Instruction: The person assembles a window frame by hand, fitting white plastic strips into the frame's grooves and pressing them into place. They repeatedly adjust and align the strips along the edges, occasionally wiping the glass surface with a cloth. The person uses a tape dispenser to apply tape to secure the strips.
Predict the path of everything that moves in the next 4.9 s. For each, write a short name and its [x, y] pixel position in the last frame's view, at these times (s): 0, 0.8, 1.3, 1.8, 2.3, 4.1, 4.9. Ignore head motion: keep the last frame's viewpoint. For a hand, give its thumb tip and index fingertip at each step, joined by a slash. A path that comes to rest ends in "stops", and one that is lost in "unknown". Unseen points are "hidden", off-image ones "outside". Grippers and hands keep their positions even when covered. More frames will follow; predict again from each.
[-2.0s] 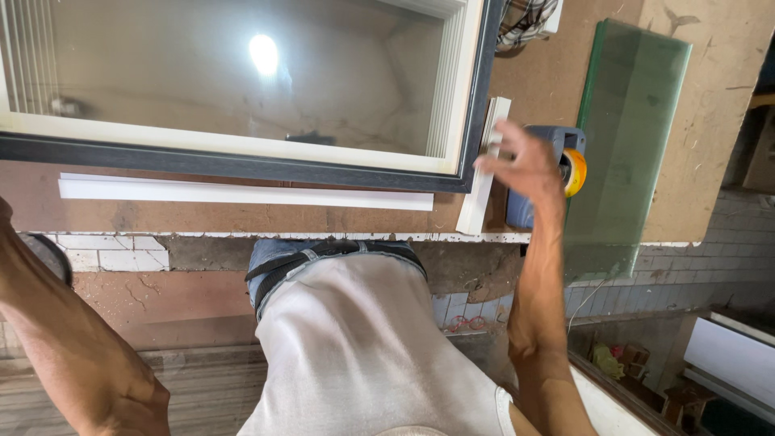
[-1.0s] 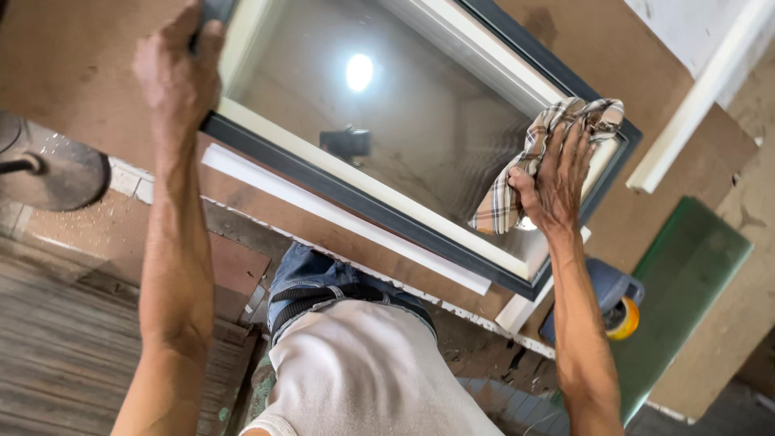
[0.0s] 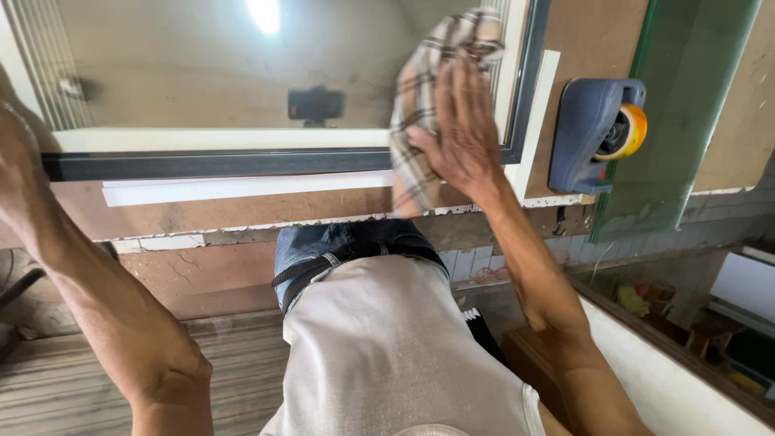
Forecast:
long white plastic strip: [272, 185] [272, 185] [284, 196] [282, 192] [277, 194] hidden hidden
long white plastic strip: hidden hidden hidden hidden hidden [291, 154] [279, 204]
left hand: outside/[21, 119] [29, 194]/[31, 188] [309, 205]/[301, 186] [306, 202]/[303, 194] [304, 208]/[301, 209] [111, 57]/[89, 36] [299, 199]/[294, 183]
right hand: [403, 131]/[434, 66] [635, 40]/[630, 29] [449, 194]/[460, 171] [451, 191]/[459, 181] [453, 197]/[459, 194] [488, 154]/[493, 144] [443, 188]/[455, 180]

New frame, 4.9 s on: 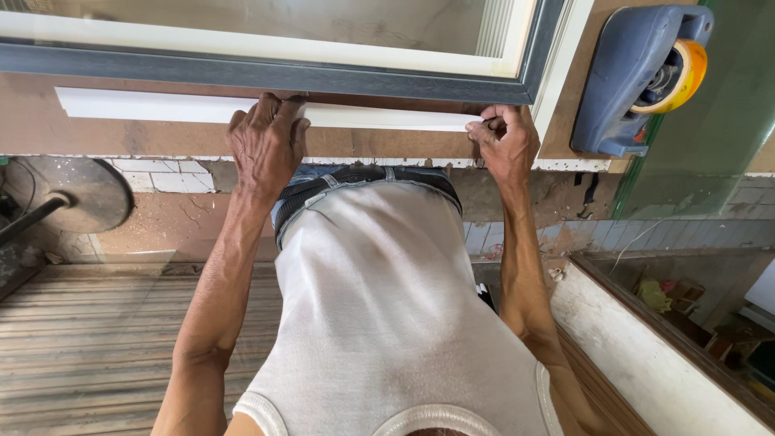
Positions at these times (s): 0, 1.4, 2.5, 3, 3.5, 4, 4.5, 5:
long white plastic strip: [276, 114] [235, 86] [219, 52] stops
short white plastic strip: [567, 58] [567, 58] [567, 58] [568, 73] [577, 73] [584, 22] outside outside
left hand: [303, 119]/[298, 99] [113, 91]/[34, 55] unknown
right hand: [467, 126]/[483, 118] [490, 97]/[499, 86] [530, 113]/[558, 108] [537, 108]/[561, 109] [558, 115]/[557, 115] [548, 103]/[539, 102] outside [529, 112]/[555, 102]

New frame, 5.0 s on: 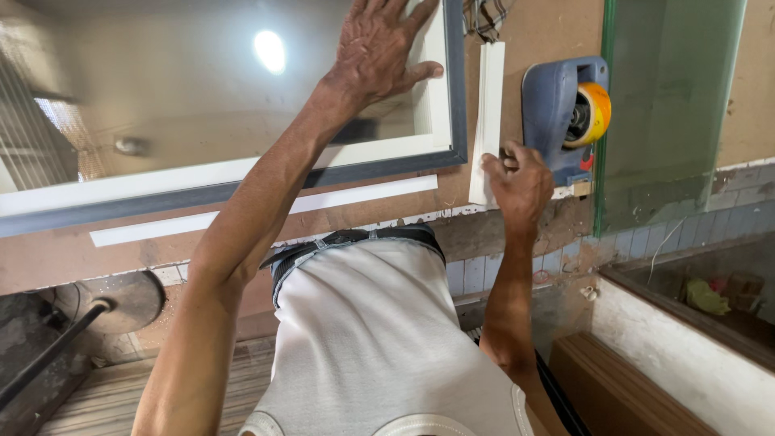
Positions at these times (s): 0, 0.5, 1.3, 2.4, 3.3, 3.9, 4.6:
short white plastic strip: [489, 121] [498, 125] [340, 149] outside outside outside hidden
left hand: [445, 75]/outside [414, 115]/[410, 71] [416, 166]/[381, 109] outside [139, 166]/[126, 147] outside [163, 107]/[138, 92]
right hand: [489, 159]/[511, 145] [480, 159]/[503, 162] [423, 166]/[431, 176] [294, 223]/[299, 212] [245, 124]/[232, 99] [402, 144]/[402, 130] [597, 145]/[602, 132]

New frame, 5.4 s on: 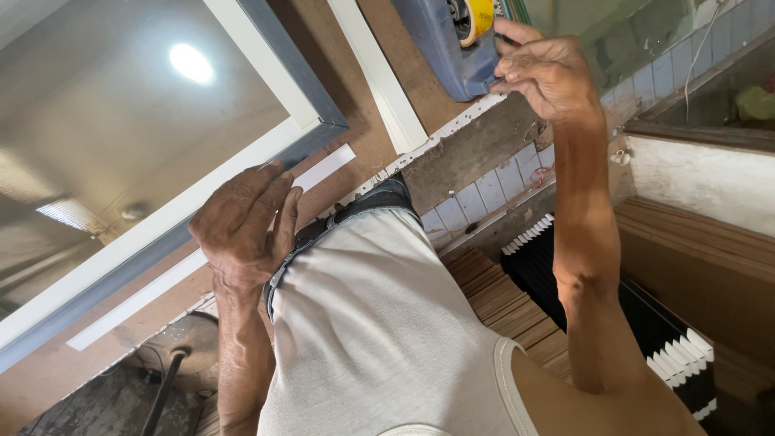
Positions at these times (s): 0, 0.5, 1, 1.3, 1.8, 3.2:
piece of clear tape: hidden [505, 85] [401, 43] [235, 38] outside outside
left hand: [294, 187]/[288, 183] [302, 185]/[296, 182] [319, 146]/[306, 115] [239, 57]/[246, 49] outside outside
right hand: [508, 69]/[502, 63] [497, 93]/[499, 82] [494, 60]/[422, 50] [307, 13]/[241, 21] outside outside

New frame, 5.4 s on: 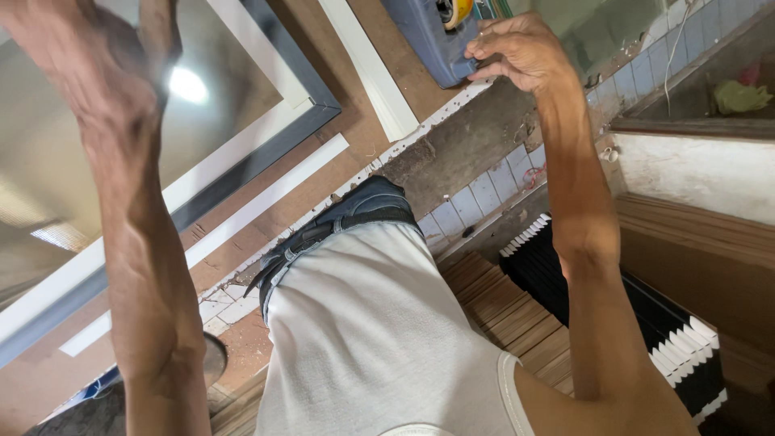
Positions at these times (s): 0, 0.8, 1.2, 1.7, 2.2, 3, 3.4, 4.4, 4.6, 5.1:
piece of clear tape: hidden [512, 83] [383, 117] [317, 121] [335, 91] [325, 101] stops
left hand: [171, 19]/outside [278, 170]/[254, 143] [380, 145]/[368, 108] [290, 128]/[282, 119] [257, 89]/[260, 45] [276, 115]/[290, 88] [272, 114]/[297, 110] [328, 138]/[289, 107] [331, 149]/[297, 99] [334, 141]/[299, 100]
right hand: [476, 47]/[472, 44] [507, 87]/[510, 74] [437, 151]/[399, 123] [351, 141]/[321, 81] [348, 109]/[336, 99] [329, 138]/[321, 122] [347, 149]/[336, 134] [492, 43]/[486, 41] [491, 44]/[487, 41] [499, 57]/[497, 49]

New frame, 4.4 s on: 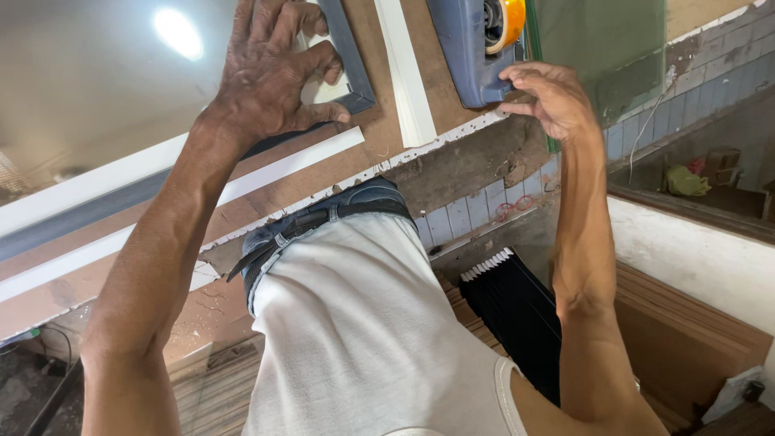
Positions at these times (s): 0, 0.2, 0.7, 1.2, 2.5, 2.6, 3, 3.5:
piece of clear tape: hidden hidden [519, 80] [487, 115] outside outside outside outside
left hand: [352, 129]/[317, 90] [353, 141]/[327, 84] [358, 134]/[330, 84] [399, 104]/[375, 92] outside outside outside outside
right hand: [518, 77]/[511, 74] [516, 77]/[512, 73] [519, 92]/[518, 84] [498, 150]/[486, 122] outside outside outside outside

